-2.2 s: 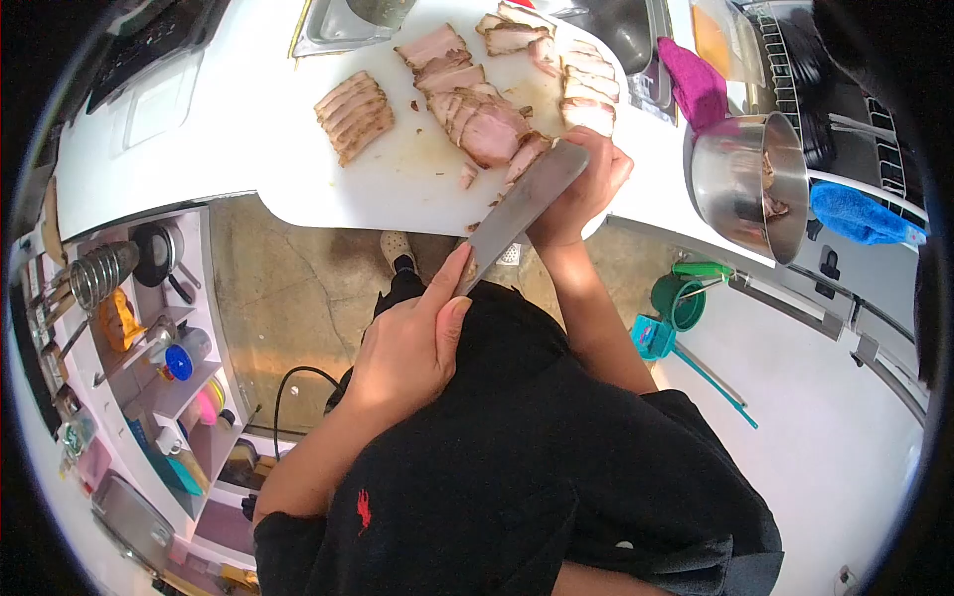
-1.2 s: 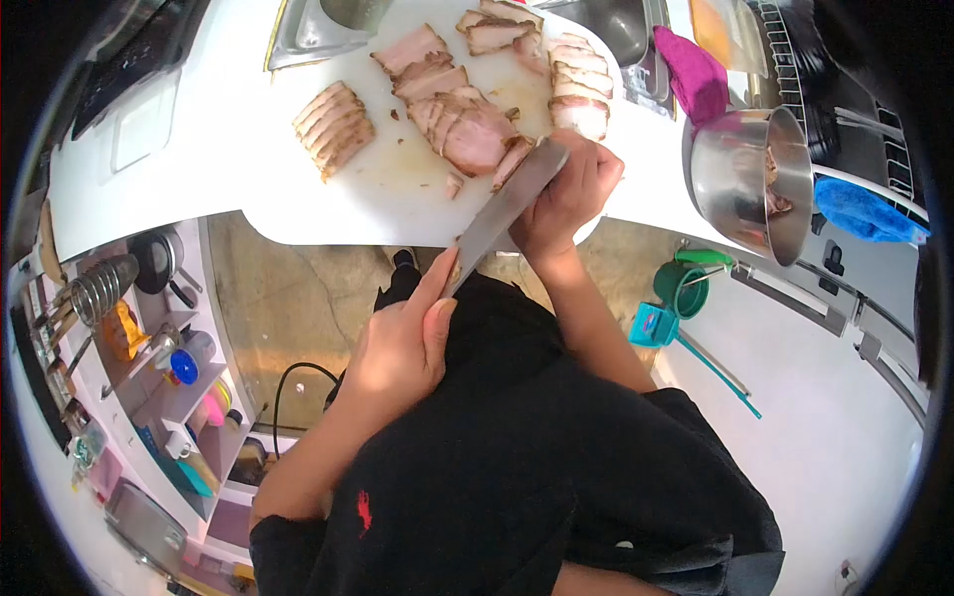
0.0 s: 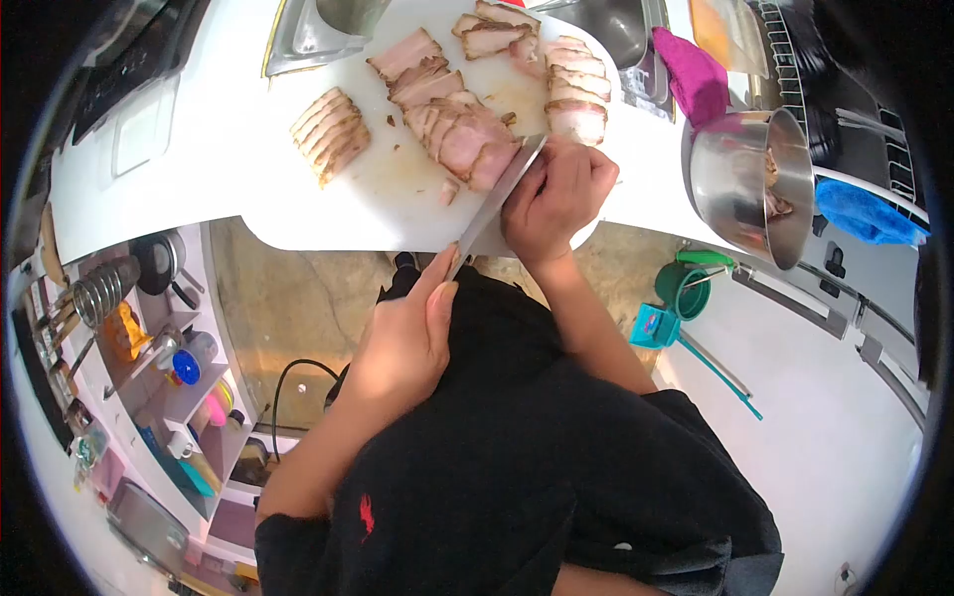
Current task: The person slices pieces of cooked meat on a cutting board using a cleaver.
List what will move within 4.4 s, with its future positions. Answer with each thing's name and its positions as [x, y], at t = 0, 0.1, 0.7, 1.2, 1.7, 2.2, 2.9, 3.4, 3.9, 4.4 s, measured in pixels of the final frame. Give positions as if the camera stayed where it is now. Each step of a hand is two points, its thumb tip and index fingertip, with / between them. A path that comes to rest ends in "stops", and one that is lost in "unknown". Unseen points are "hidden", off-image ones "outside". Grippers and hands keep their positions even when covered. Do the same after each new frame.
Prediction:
steel cleaver: [492, 209] [504, 184] [520, 159] [504, 211] [506, 232] [520, 208] [513, 197] [496, 214] [500, 201] [533, 146]
left hand: [443, 286]/[444, 256] [461, 253]/[461, 224] [481, 225]/[479, 231] [453, 295]/[454, 248] [454, 324]/[449, 267] [464, 300]/[456, 245] [462, 277]/[459, 234] [450, 292]/[446, 262] [462, 271]/[458, 246] [503, 204]/[495, 209]

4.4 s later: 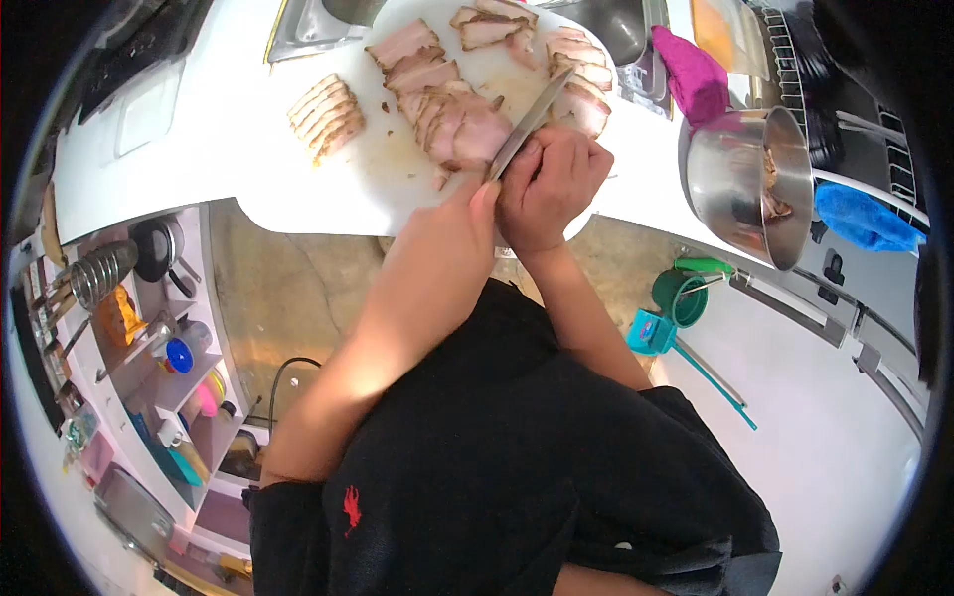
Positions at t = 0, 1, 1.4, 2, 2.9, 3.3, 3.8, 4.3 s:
steel cleaver: [523, 131] [506, 212] [519, 177] [503, 186] [520, 141] [519, 139] [496, 165] [505, 219]
left hand: [491, 186]/[484, 194] [450, 305]/[443, 252] [464, 268]/[459, 218] [452, 266]/[450, 229] [478, 205]/[477, 189] [485, 202]/[480, 213] [449, 228]/[457, 222] [446, 307]/[442, 253]

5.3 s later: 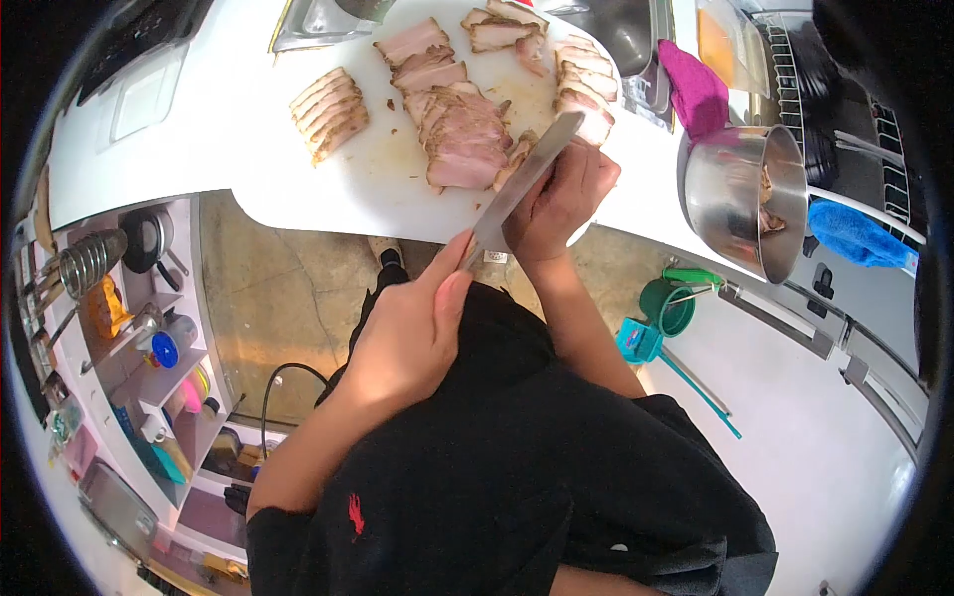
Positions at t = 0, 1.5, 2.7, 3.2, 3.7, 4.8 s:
steel cleaver: [517, 189] [506, 187] [428, 114] [399, 119] [445, 136] [561, 241]
chunk of cooked pork: [520, 159] hidden [532, 179] [547, 203] [539, 200] [577, 196]
left hand: [463, 272]/[461, 235] [464, 260]/[457, 244] [372, 130]/[406, 185] [334, 144]/[371, 210] [380, 165]/[401, 231] [502, 297]/[496, 264]
right hand: [537, 154]/[540, 145] [540, 151]/[541, 147] [527, 203]/[551, 156] [554, 243]/[570, 208] [553, 189]/[563, 181] [568, 209]/[585, 205]

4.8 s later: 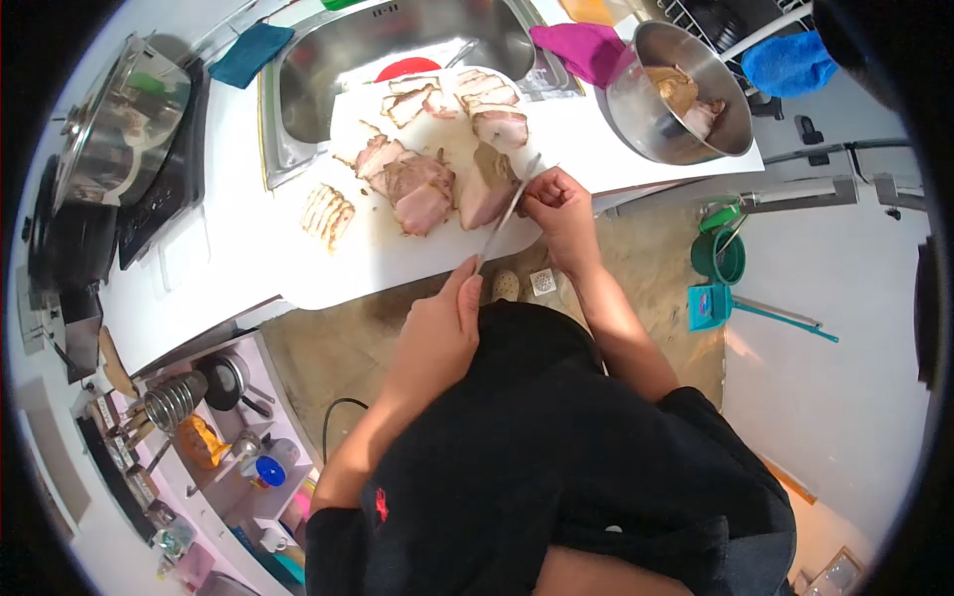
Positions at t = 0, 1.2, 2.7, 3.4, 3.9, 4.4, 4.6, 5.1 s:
steel cleaver: [504, 221] [497, 220] [435, 213] [434, 216] [429, 214] [416, 204] [416, 214] [413, 212]
chunk of cooked pork: [489, 188] [489, 188] [490, 210] [470, 175] [495, 184] [478, 198] [469, 196] [487, 190]
dark meat trimming: [523, 203] [725, 132] hidden hidden hidden hidden hidden hidden
left hand: [475, 278]/[473, 262] [451, 277]/[456, 300] [420, 279]/[426, 252] [423, 293]/[422, 259] [417, 286]/[417, 260] [403, 284]/[405, 258] [402, 290]/[405, 260] [402, 294]/[407, 262]
right hand: [516, 199]/[525, 189] [733, 96]/[732, 101] [517, 236]/[481, 171] [462, 198]/[478, 146] [487, 204]/[503, 155] [524, 222]/[482, 186] [504, 213]/[469, 173] [496, 179]/[502, 179]

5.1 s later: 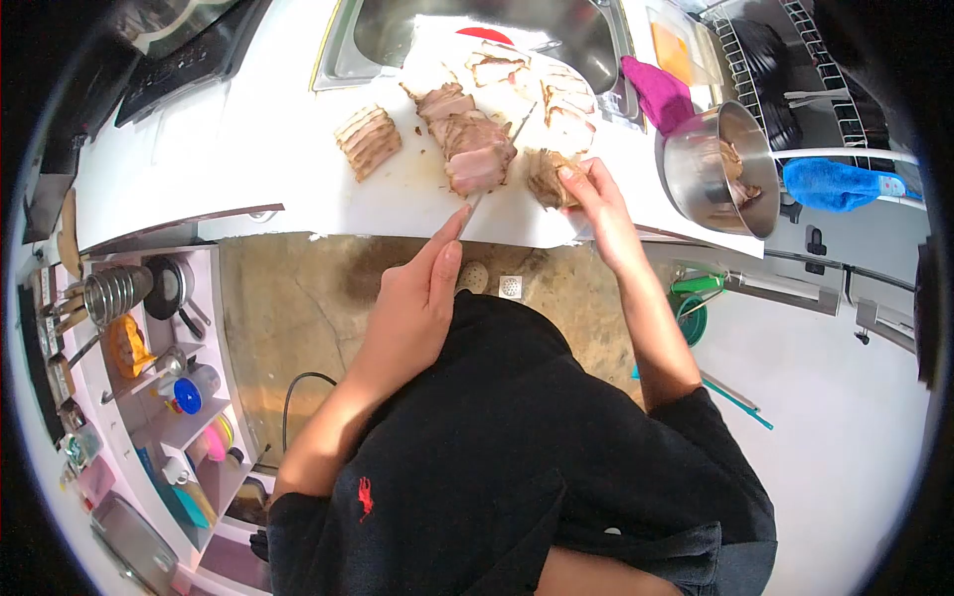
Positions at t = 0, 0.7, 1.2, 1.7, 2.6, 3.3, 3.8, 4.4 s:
steel cleaver: [495, 167] [510, 180] [501, 154] [512, 161] [549, 198] [556, 191] [551, 186] [564, 154]
chunk of cooked pork: [553, 179] [562, 190] [540, 127] [551, 175] [545, 155] stops
left hand: [455, 245]/[461, 215] [473, 238]/[476, 215] [465, 211]/[466, 189] [473, 225]/[471, 198] [505, 277]/[508, 227] [520, 273]/[514, 222] [519, 265]/[510, 221] [534, 228]/[524, 196]
right hand: [562, 173]/[561, 176] [564, 177]/[584, 170] [530, 151]/[555, 86] [550, 156]/[545, 151] [556, 160]/[565, 152] [555, 158]/[562, 146] [560, 161]/[562, 150] [553, 166]/[558, 155]

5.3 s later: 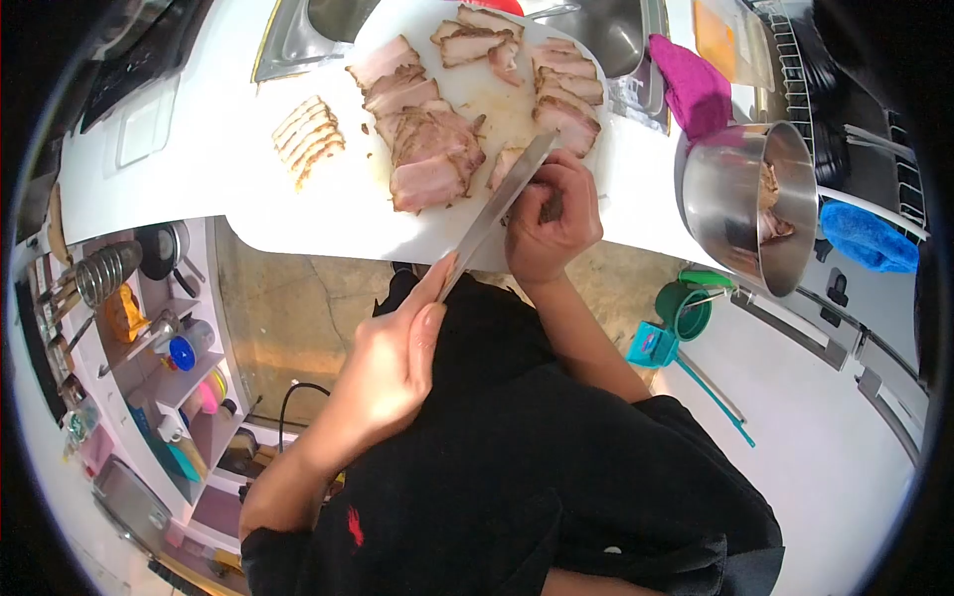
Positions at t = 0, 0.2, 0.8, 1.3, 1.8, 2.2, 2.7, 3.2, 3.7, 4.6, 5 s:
steel cleaver: [493, 213] [474, 216] [435, 200] [404, 211] [456, 207] [476, 208] [452, 193] [470, 208] [484, 217] [487, 224] [499, 202]
chunk of cooked pork: [520, 179] [526, 180] [526, 155] [539, 157] [546, 172] [548, 179] [548, 157] [525, 175] [494, 174] stops
left hand: [435, 303]/[443, 262] [416, 307]/[426, 269] [375, 290]/[397, 250] [348, 300]/[375, 256] [393, 289]/[414, 253] [410, 290]/[425, 249] [398, 280]/[410, 240] [412, 288]/[423, 249] [418, 315]/[426, 256] [423, 324]/[426, 263] [433, 303]/[437, 242]
right hand: [535, 176]/[537, 167] [533, 175]/[543, 162] [538, 185]/[570, 146] [529, 191]/[560, 113] [542, 210]/[566, 154] [531, 210]/[556, 157] [532, 173]/[579, 139] [543, 186]/[542, 128] [520, 159]/[526, 151] [532, 163]/[530, 147] [529, 159]/[525, 153]

